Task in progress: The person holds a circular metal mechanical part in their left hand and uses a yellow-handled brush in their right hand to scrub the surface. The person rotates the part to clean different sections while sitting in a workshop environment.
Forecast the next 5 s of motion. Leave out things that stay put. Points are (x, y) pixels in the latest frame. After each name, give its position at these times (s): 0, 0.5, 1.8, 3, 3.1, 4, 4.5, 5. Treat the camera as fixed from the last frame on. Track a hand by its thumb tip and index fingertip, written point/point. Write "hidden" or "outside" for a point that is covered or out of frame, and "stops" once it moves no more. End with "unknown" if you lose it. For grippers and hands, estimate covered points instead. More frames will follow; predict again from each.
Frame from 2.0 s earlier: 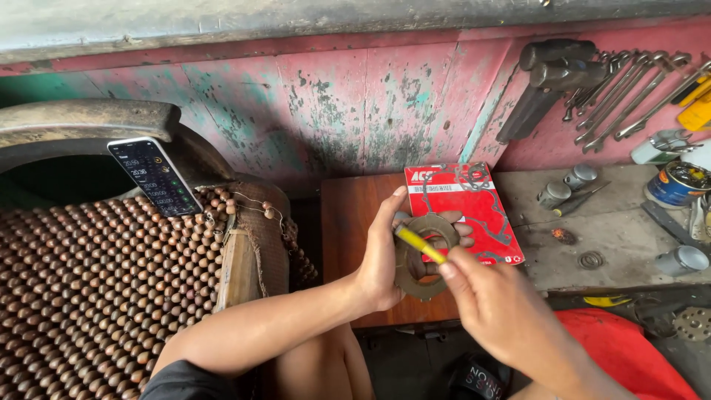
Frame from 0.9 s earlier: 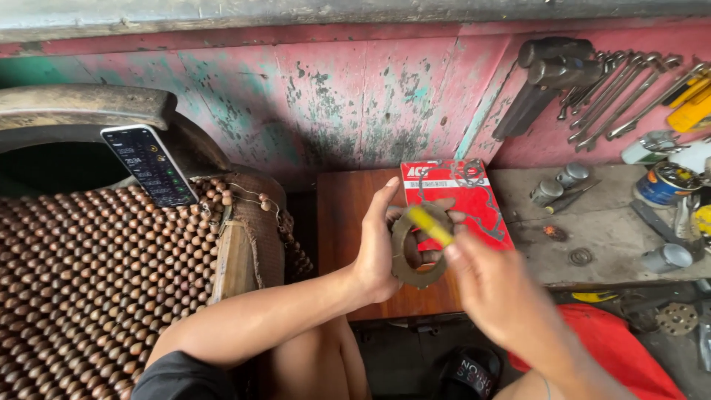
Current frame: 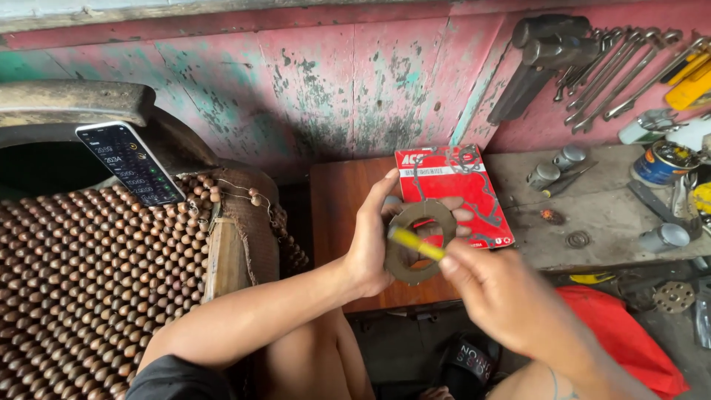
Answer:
ring-shaped metal clutch plate: (420, 241) (419, 237) (447, 238) (585, 318) hidden hidden hidden hidden
yellow-handled brush: (421, 247) (416, 248) (452, 240) (672, 350) (664, 351) (690, 358) (706, 362) (671, 310)
left hand: (395, 171)/(464, 202) (390, 171)/(460, 196) (428, 173)/(482, 197) (594, 389)/(636, 382) unknown
right hand: (445, 264)/(456, 280) (438, 268)/(436, 270) (485, 260)/(490, 269) (709, 393)/(665, 379) (689, 391)/(652, 362) (670, 393)/(644, 372) outside/(694, 377) (664, 328)/(681, 291)

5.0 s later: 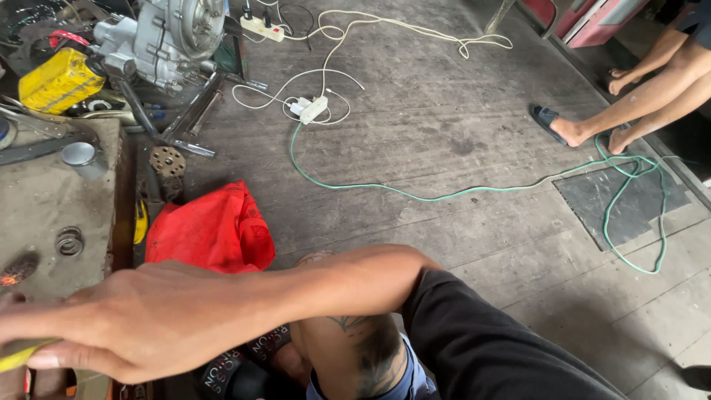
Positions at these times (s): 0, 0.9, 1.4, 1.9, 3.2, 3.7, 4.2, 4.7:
yellow-handled brush: (20, 357) outside outside outside outside outside outside outside
right hand: (49, 367)/outside outside outside outside outside outside outside outside

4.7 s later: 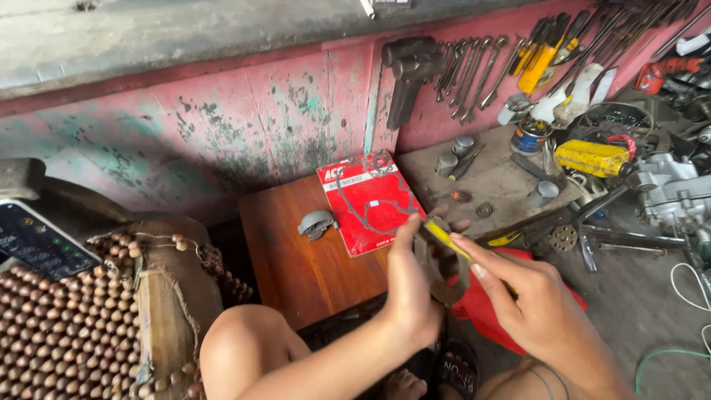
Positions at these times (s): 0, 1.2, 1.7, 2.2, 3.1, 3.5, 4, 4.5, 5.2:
ring-shaped metal clutch plate: (442, 262) (354, 241) (349, 231) (347, 252) (354, 260) (349, 250) (317, 225) (313, 227) (322, 236)
yellow-handled brush: (449, 240) (357, 214) (350, 227) (345, 234) (350, 275) (361, 275) (372, 232) (366, 232) (335, 262)
left hand: (420, 216)/(450, 214) (331, 205)/(376, 193) (325, 191)/(369, 191) (336, 215)/(370, 224) (344, 226)/(377, 237) (333, 218)/(382, 228) (288, 203)/(325, 192) (284, 205)/(322, 192) (291, 208)/(337, 191)
right hand: (479, 271)/(457, 236) (383, 233)/(360, 207) (380, 241)/(357, 217) (381, 248)/(351, 228) (385, 274)/(354, 268) (397, 272)/(366, 262) (400, 254)/(375, 236) (392, 254)/(367, 236) (364, 270)/(341, 255)

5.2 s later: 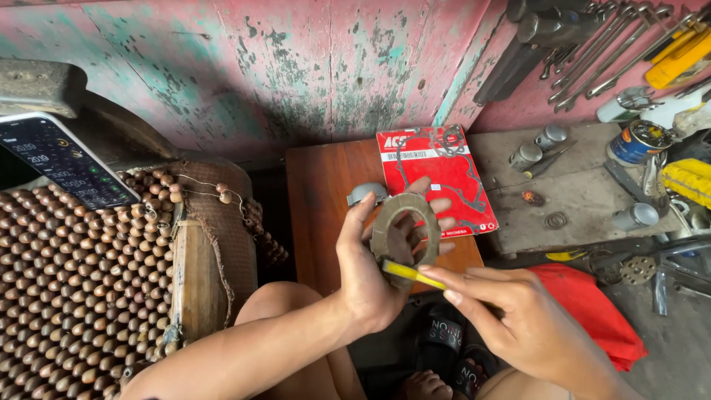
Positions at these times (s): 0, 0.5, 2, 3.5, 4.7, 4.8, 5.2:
ring-shaped metal clutch plate: (404, 238) (418, 255) (430, 266) (381, 219) (409, 247) (410, 251) (375, 216)
yellow-handled brush: (414, 274) (435, 227) (430, 288) (424, 262) (418, 240) (418, 241) (399, 269)
left hand: (374, 196)/(433, 183) (379, 194)/(446, 204) (404, 182)/(476, 245) (330, 178)/(398, 162) (362, 198)/(432, 194) (365, 198)/(433, 197) (323, 182)/(389, 164)
right hand: (451, 296)/(423, 267) (459, 262)/(441, 228) (481, 297)/(439, 274) (462, 288)/(432, 257) (443, 276)/(421, 240) (441, 274)/(421, 237) (431, 299)/(403, 262)

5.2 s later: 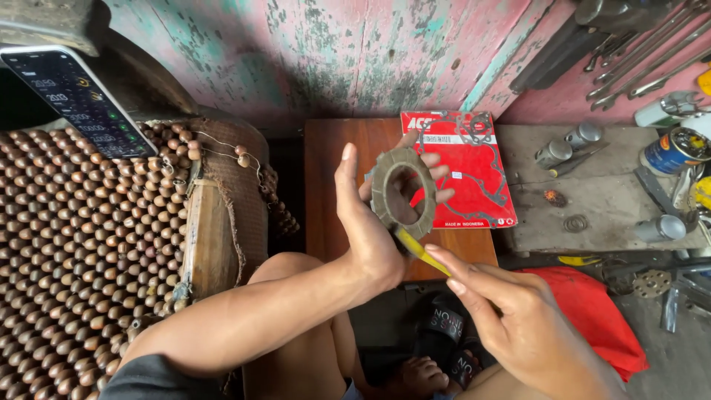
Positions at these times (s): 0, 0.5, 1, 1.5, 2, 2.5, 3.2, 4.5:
ring-shaped metal clutch plate: (403, 194) (418, 221) (417, 199) (419, 196) (422, 198) (440, 227) (439, 229) (414, 197)
yellow-handled brush: (422, 252) (414, 245) (466, 242) (460, 246) (480, 238) (484, 208) (480, 213) (432, 255)
left hand: (353, 152)/(424, 141) (364, 165)/(435, 161) (378, 150)/(446, 146) (380, 150)/(449, 140) (383, 152)/(453, 142) (409, 176)/(466, 167) (412, 172)/(467, 187) (369, 156)/(436, 149)
right hand: (453, 287)/(428, 245) (448, 280)/(426, 240) (501, 279)/(473, 240) (497, 286)/(470, 249) (508, 278)/(482, 241) (511, 246)/(497, 210) (507, 254)/(490, 214) (466, 293)/(443, 252)

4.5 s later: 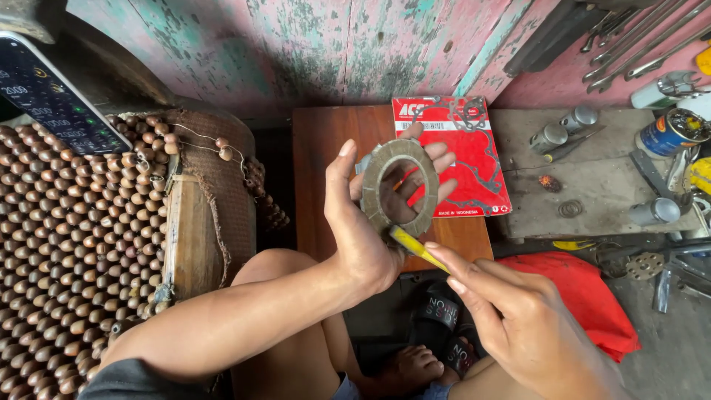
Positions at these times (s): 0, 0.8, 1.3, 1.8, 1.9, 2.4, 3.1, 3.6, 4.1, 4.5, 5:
ring-shaped metal clutch plate: (400, 190) (425, 231) (429, 233) (428, 232) (430, 230) (438, 240) (427, 226) (432, 241) (431, 244) (438, 247) (432, 243)
yellow-handled brush: (421, 250) (442, 211) (454, 207) (449, 211) (424, 241) (427, 253) (432, 276) (451, 220) (442, 224) (454, 215) (447, 217)
left hand: (350, 148)/(423, 138) (388, 173)/(465, 182) (390, 168)/(469, 192) (390, 161)/(469, 199) (390, 158)/(475, 203) (405, 160)/(483, 210) (398, 152)/(472, 189) (397, 178)/(460, 213) (404, 174)/(459, 216) (407, 178)/(472, 211) (402, 173)/(471, 203)
right hand: (457, 288)/(432, 247) (476, 254)/(459, 212) (479, 251)/(463, 211) (481, 259)/(457, 218) (470, 272)/(445, 232) (480, 282)/(451, 249) (485, 308)/(450, 272) (486, 260)/(462, 222) (480, 265)/(461, 223) (484, 262)/(462, 220) (477, 262)/(456, 222)

